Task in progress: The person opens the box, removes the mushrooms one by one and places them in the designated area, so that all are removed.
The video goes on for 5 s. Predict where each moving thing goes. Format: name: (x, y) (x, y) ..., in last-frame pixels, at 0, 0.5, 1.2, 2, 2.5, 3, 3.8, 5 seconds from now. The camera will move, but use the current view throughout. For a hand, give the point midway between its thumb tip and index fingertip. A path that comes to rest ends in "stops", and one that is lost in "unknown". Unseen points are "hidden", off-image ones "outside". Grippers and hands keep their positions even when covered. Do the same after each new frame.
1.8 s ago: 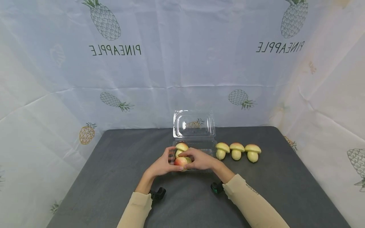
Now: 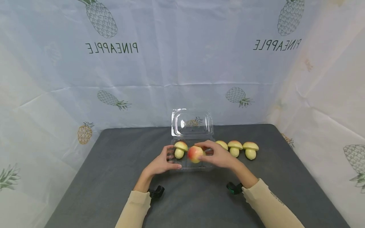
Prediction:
yellow toy mushroom with red-tinted cap: (196, 154) (204, 151) (219, 148) (227, 153) (229, 158) stops
right hand: (196, 153) (206, 151) (223, 147) (231, 152) (232, 156) (231, 157) (231, 156) (221, 148)

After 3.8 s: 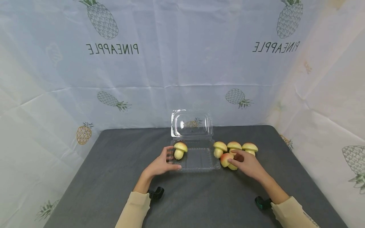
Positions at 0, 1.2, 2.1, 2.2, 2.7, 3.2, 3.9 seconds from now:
right hand: (231, 157) (221, 148) (203, 146) (201, 146) (195, 144) (188, 144) (182, 145)

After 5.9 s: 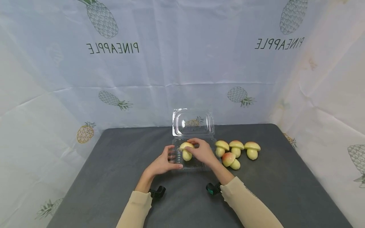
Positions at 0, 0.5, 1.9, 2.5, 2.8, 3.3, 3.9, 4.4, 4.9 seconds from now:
yellow toy mushroom with red-tinted cap: (186, 151) (191, 150) (210, 152) (220, 152) (225, 151) (233, 150) (242, 152) (247, 158) (248, 161)
right hand: (185, 145) (190, 145) (211, 147) (221, 148) (227, 146) (236, 146) (247, 148) (251, 152) (251, 157)

